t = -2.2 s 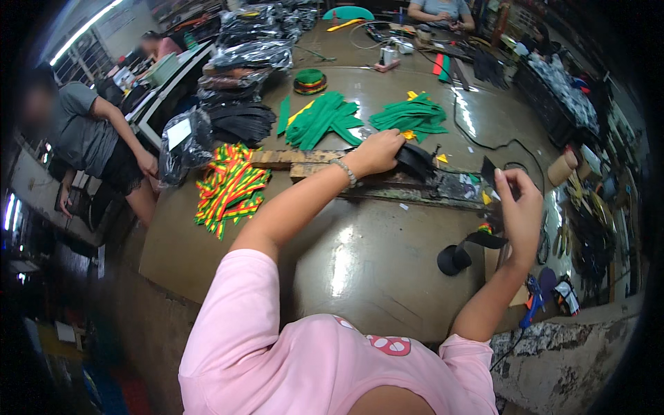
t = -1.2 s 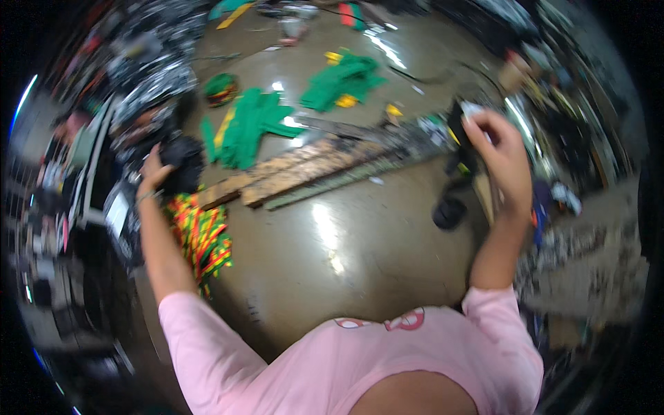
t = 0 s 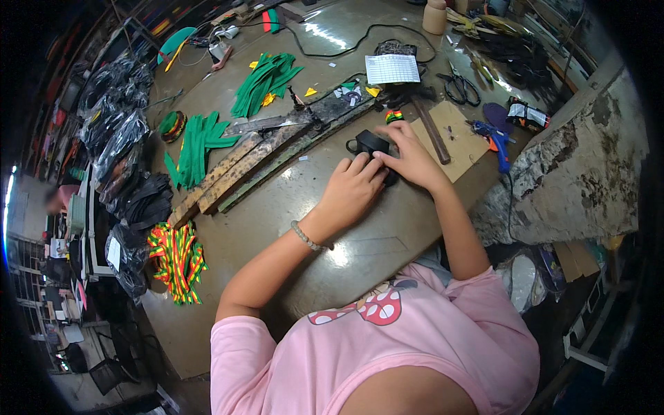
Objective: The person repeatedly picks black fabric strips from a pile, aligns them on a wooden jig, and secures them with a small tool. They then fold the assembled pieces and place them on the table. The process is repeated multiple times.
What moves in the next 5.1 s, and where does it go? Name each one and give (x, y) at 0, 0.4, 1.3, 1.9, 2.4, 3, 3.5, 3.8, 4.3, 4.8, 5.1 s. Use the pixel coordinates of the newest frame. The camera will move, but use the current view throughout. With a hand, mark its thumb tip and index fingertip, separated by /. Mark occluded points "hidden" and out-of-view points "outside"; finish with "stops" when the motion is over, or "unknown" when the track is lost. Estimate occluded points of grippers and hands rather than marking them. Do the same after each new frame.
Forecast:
roll of black webbing: (384, 171) (380, 166) (381, 198) (393, 208) (400, 216) (368, 210) (339, 206) (340, 201) (335, 206) (335, 207) (331, 212)
left hand: (380, 187)/(384, 170) (379, 180)/(376, 164) (367, 187)/(364, 172) (391, 195)/(390, 174) (409, 204)/(406, 183) (390, 198)/(394, 184) (336, 212)/(335, 201) (342, 213)/(342, 203) (345, 210)/(341, 202) (346, 207)/(333, 191) (347, 209)/(337, 196)
right hand: (383, 150)/(382, 131) (452, 199)/(456, 190) (435, 203)/(429, 181) (428, 203)/(426, 196) (414, 216)/(411, 208) (388, 229)/(389, 208) (359, 217)/(349, 202) (391, 46)/(391, 43) (380, 66)/(378, 71) (355, 193)/(355, 187) (357, 200)/(353, 189)

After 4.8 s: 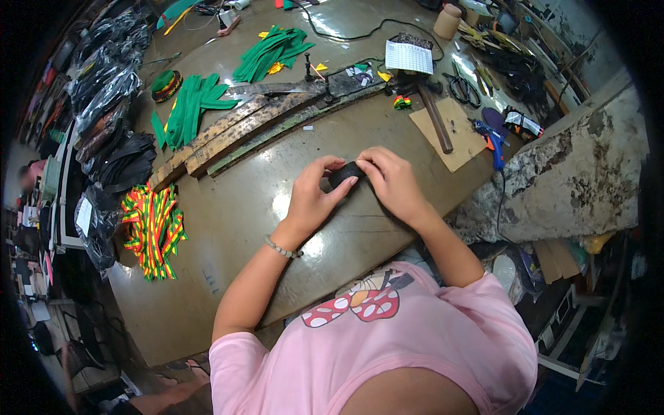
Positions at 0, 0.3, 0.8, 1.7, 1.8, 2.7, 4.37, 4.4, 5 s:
black power cord: (359, 37) (359, 37) (359, 37) (359, 37) (359, 37) (359, 37) (373, 28) (375, 30) (378, 44)
left hand: (351, 181)/(340, 162) (353, 182)/(344, 167) (350, 186)/(342, 166) (331, 179)/(324, 172) (324, 175)/(317, 169) (424, 129)/(454, 162) (206, 194)/(213, 197) (201, 194)/(207, 199) (193, 191)/(200, 192)
right hand: (364, 166)/(365, 160) (364, 173)/(362, 162) (366, 190)/(355, 172) (412, 112)/(404, 138) (609, 157)/(576, 185) (156, 19)/(153, 40) outside outside (418, 4)/(417, 6)

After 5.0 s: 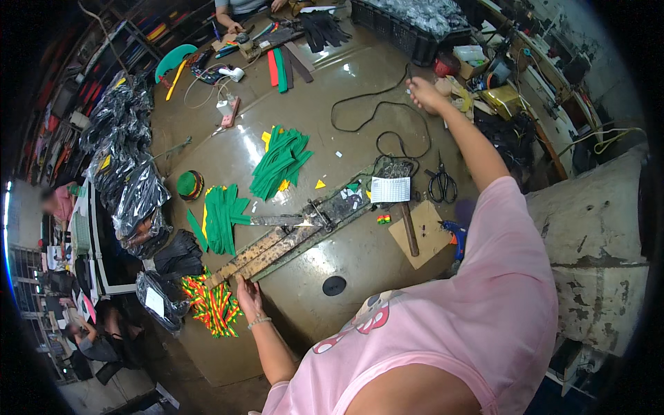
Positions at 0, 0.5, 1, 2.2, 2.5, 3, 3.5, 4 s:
wooden cutting jig: (295, 238) (293, 237) (293, 185) (298, 115) (291, 113) (291, 112) (297, 119) (299, 132)
black power cord: (371, 114) (344, 64) stops
pile of green fabric strips: (279, 162) (279, 162) (279, 162) (279, 162) (279, 162) (283, 177) (293, 190) (298, 185)
left hand: (237, 278)/(242, 274) (223, 286)/(225, 284) (210, 226)/(213, 225) (231, 138)/(234, 140) (233, 133)/(236, 134) (233, 133)/(236, 135) (238, 141)/(241, 145) (246, 162)/(240, 164)
right hand: (408, 87)/(407, 86) (413, 187)/(411, 179) (403, 146)/(403, 144) (327, 138)/(324, 135) (328, 145)/(326, 143) (274, 151)/(273, 149) (287, 160)/(284, 160) (354, 124)/(352, 119)

